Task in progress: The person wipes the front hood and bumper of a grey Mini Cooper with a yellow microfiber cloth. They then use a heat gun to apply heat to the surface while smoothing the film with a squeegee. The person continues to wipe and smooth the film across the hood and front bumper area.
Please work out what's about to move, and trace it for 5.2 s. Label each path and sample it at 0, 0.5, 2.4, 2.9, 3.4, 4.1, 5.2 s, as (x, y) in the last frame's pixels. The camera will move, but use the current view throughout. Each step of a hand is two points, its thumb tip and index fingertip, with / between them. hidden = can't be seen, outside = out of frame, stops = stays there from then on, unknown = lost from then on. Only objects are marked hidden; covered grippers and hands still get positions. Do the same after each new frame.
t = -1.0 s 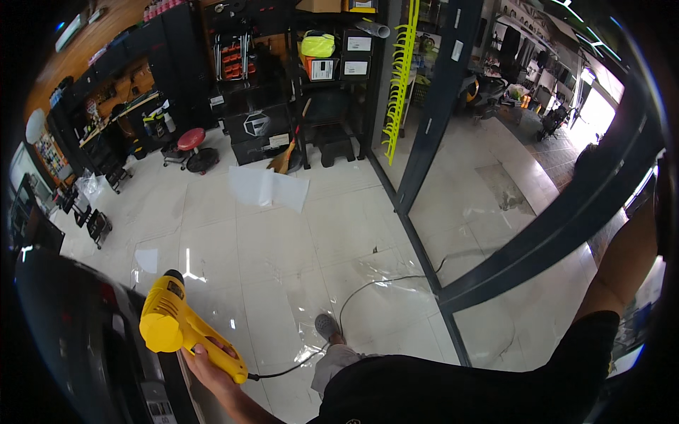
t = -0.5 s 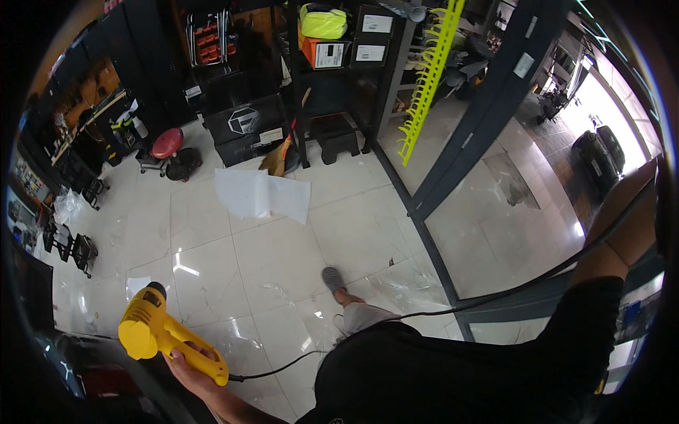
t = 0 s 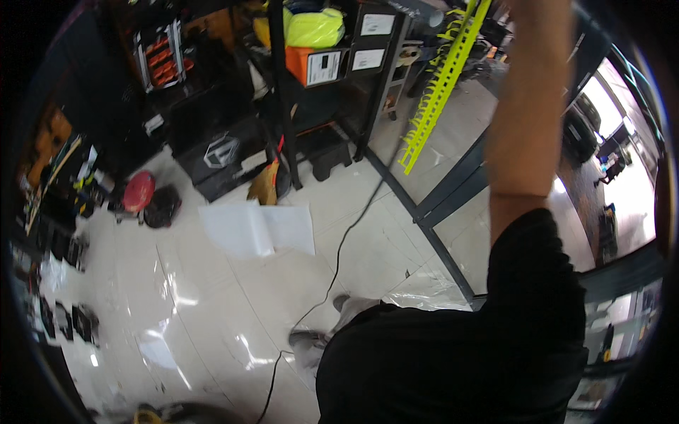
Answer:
yellow corded heat gun: (146, 417) (156, 324) (105, 372) (112, 369) (160, 323) (202, 294) (372, 323)
left hand: outside (162, 336)/(170, 332) (103, 364)/(108, 365) (103, 359)/(117, 365) (150, 320)/(161, 322) (188, 283)/(214, 294) (434, 79)/(440, 73)

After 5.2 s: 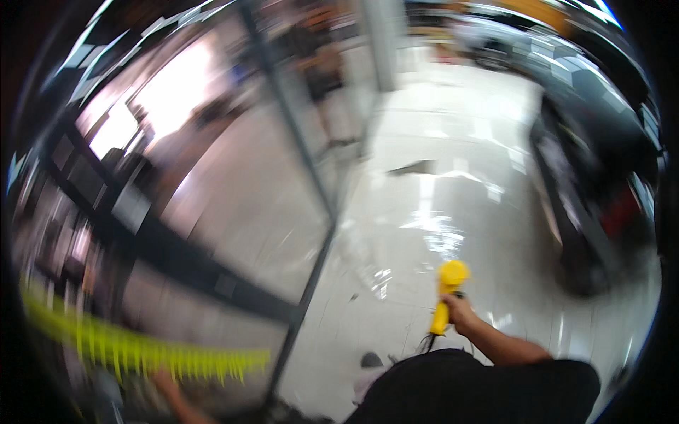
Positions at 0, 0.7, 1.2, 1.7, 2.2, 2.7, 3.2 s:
yellow corded heat gun: (448, 290) (438, 305) (454, 298) (448, 290) (439, 305) (456, 318) (453, 299)
right hand: (442, 295)/(440, 296) (432, 304)/(433, 308) (453, 289)/(445, 291) (450, 282)/(444, 283) (433, 307)/(435, 308) (453, 321)/(453, 323) (455, 296)/(446, 297)

